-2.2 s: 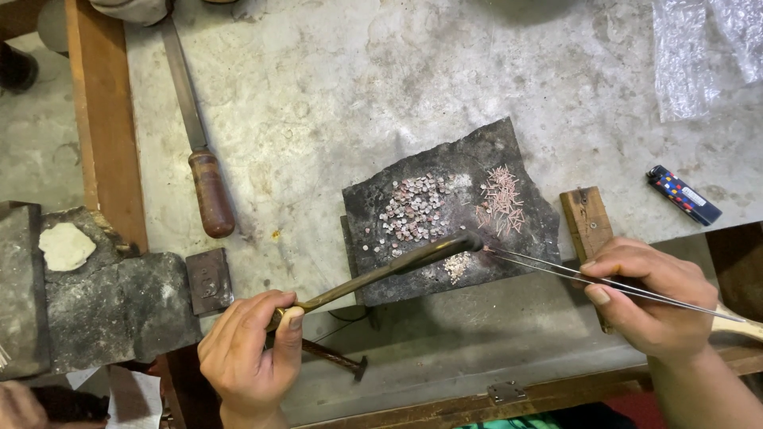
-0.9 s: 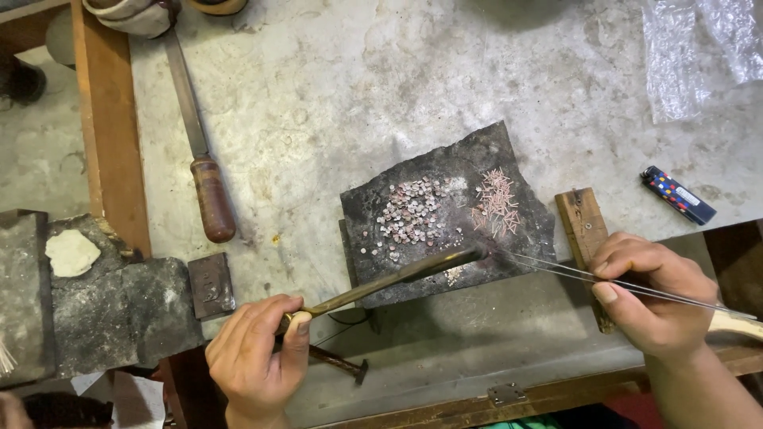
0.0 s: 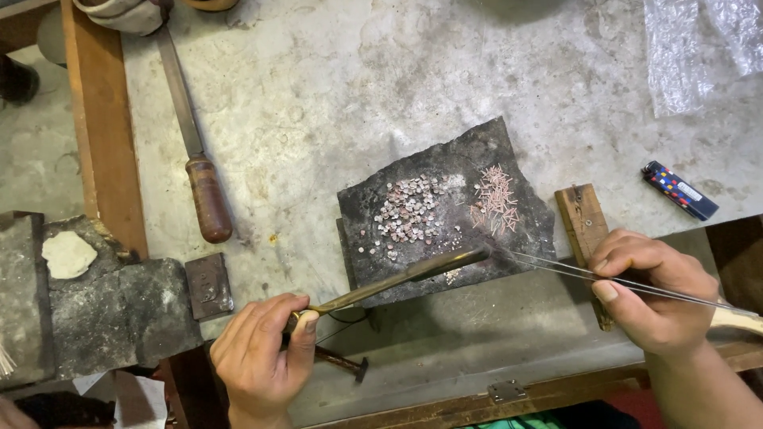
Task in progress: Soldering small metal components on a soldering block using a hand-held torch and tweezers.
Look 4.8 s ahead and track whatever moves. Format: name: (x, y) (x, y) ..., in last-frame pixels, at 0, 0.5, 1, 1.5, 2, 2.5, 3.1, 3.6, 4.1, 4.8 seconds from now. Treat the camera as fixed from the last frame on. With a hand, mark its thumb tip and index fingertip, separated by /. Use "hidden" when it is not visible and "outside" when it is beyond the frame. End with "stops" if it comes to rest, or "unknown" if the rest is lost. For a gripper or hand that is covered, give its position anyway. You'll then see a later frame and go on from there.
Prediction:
brass soldering torch: (384, 284) (385, 282) (374, 277) (359, 270) (359, 271) (360, 272) (360, 274) (374, 279) (376, 281) (381, 282)
long steel tweezers: (632, 286) (632, 285) (628, 286) (623, 281) (626, 285) (625, 296) (616, 272) (622, 284) (597, 328) (600, 330)
left hand: (313, 318)/(304, 302) (312, 317)/(303, 300) (299, 315)/(292, 300) (277, 318)/(272, 303) (280, 317)/(274, 301) (279, 318)/(273, 302) (281, 317)/(277, 303) (298, 315)/(290, 302) (301, 319)/(293, 303) (307, 320)/(298, 304)
right hand: (598, 282)/(604, 271) (597, 282)/(604, 271) (594, 282)/(600, 271) (593, 279)/(600, 273) (596, 282)/(603, 275) (592, 293)/(602, 284) (598, 272)/(594, 265) (602, 281)/(604, 269) (571, 318)/(582, 310) (574, 314)/(580, 312)

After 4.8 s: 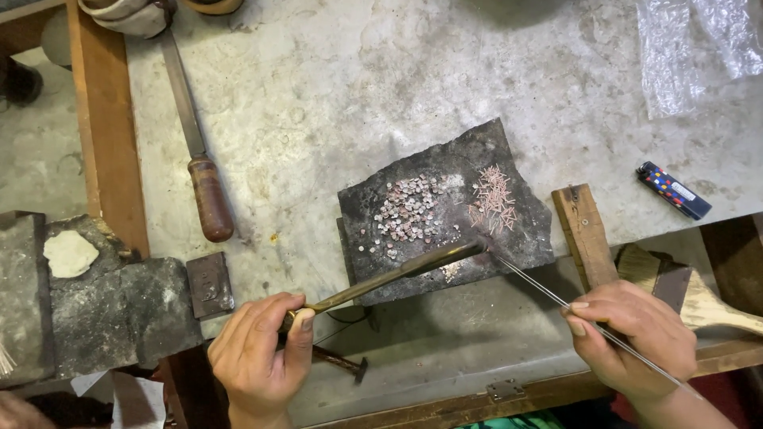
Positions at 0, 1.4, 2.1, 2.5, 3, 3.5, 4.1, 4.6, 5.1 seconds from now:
brass soldering torch: (381, 280) (379, 284) (385, 289) (383, 289) (366, 290) stops
long steel tweezers: (597, 327) (605, 323) (616, 322) (619, 323) (622, 320) (623, 320) (630, 316) (617, 327) (601, 340)
left hand: (309, 317)/(300, 302) (302, 319)/(296, 304) (307, 321)/(299, 307) (304, 320)/(295, 308) (279, 324)/(276, 311) (280, 324)/(278, 310) (278, 323)/(275, 310) stops
right hand: (572, 312)/(578, 309) (581, 309)/(586, 304) (587, 309)/(596, 304) (584, 308)/(597, 303) (588, 304)/(601, 300) (589, 304)/(601, 298) (599, 304)/(608, 293) (590, 321)/(595, 313) (585, 339)/(589, 332)

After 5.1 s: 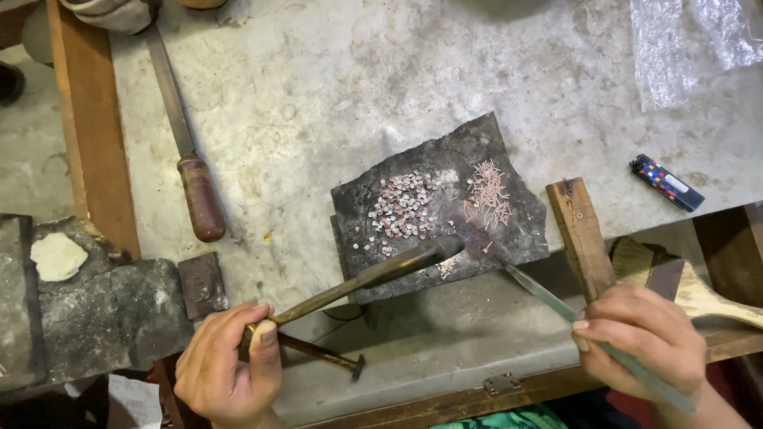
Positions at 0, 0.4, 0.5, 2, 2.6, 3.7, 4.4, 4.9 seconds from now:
brass soldering torch: (355, 284) (354, 282) (354, 283) (354, 279) (357, 282) (350, 279) (342, 274) (329, 263)
long steel tweezers: (594, 332) (591, 311) (590, 309) (616, 311) (544, 321) (582, 324) (613, 338) (603, 333)
left hand: (267, 324)/(264, 311) (267, 324)/(264, 310) (267, 323)/(264, 309) (267, 323)/(266, 307) (271, 325)/(267, 309) (264, 327)/(262, 308) (258, 324)/(256, 308) (248, 321)/(247, 308)
right hand: (578, 332)/(582, 325) (574, 313)/(578, 298) (569, 312)/(574, 295) (597, 308)/(595, 291) (533, 321)/(533, 310) (574, 324)/(571, 304) (599, 338)/(591, 317) (567, 329)/(572, 312)

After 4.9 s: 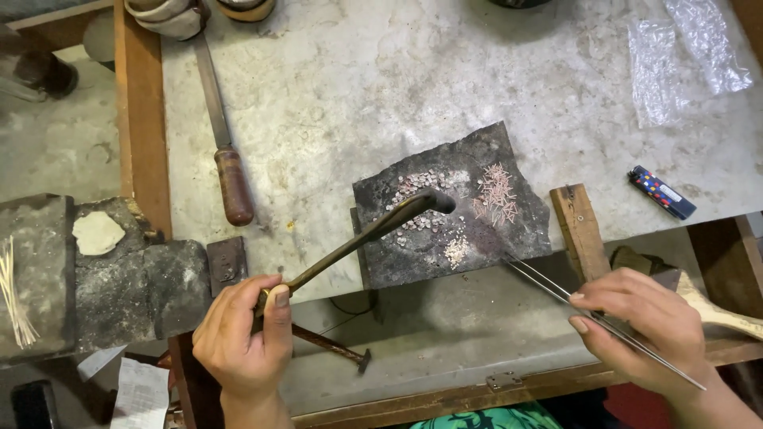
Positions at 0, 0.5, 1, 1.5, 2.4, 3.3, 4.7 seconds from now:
brass soldering torch: (353, 245) (335, 244) (338, 246) (341, 248) (362, 247) (382, 257) (390, 260)
long steel tweezers: (603, 322) (568, 265) (582, 249) (597, 263) (583, 271) (593, 268) (601, 275)
tiny metal stud pin: hidden hidden hidden (490, 223) (481, 237) (479, 236) hidden
left hand: (280, 290)/(277, 282) (269, 296)/(266, 288) (272, 292)/(272, 286) (272, 292)/(272, 286) (299, 280)/(291, 275) (321, 284)/(311, 279) (328, 286)/(317, 279)
right hand: (570, 319)/(575, 302) (536, 261)/(542, 249) (550, 244)/(554, 232) (560, 255)/(566, 251) (537, 264)/(542, 252) (559, 265)/(560, 257) (560, 267)/(564, 259)

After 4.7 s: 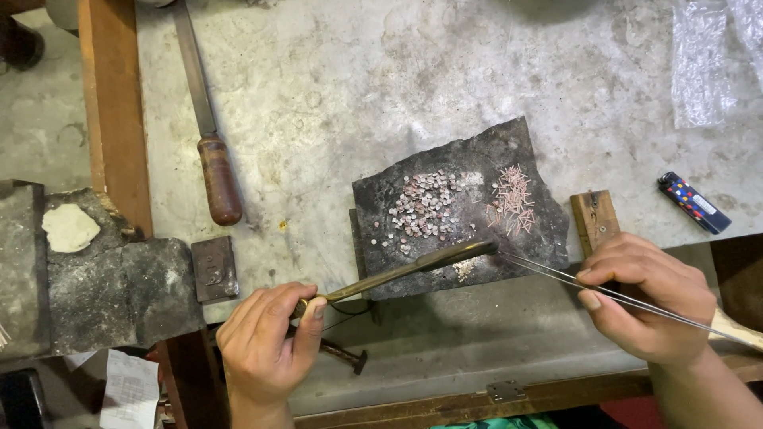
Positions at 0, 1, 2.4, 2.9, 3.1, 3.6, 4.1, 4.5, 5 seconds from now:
brass soldering torch: (392, 274) (393, 275) (384, 273) (340, 244) (346, 248) (354, 253) (363, 257) (380, 271) (382, 271)
long steel tweezers: (627, 300) (627, 300) (623, 295) (593, 275) (592, 269) (602, 296) (606, 290) (620, 286) (622, 282)
left hand: (323, 304)/(311, 293) (324, 304)/(312, 293) (313, 306)/(304, 292) (260, 296)/(260, 287) (268, 295)/(267, 286) (281, 296)/(277, 287) (287, 297)/(282, 286) (308, 300)/(301, 291) (311, 298)/(302, 291)
right hand: (581, 287)/(585, 278) (581, 289)/(584, 280) (591, 288)/(590, 274) (563, 277)/(568, 256) (562, 272)/(568, 252) (566, 290)/(571, 279) (570, 286)/(583, 272) (587, 282)/(593, 272) (587, 280)/(592, 267)

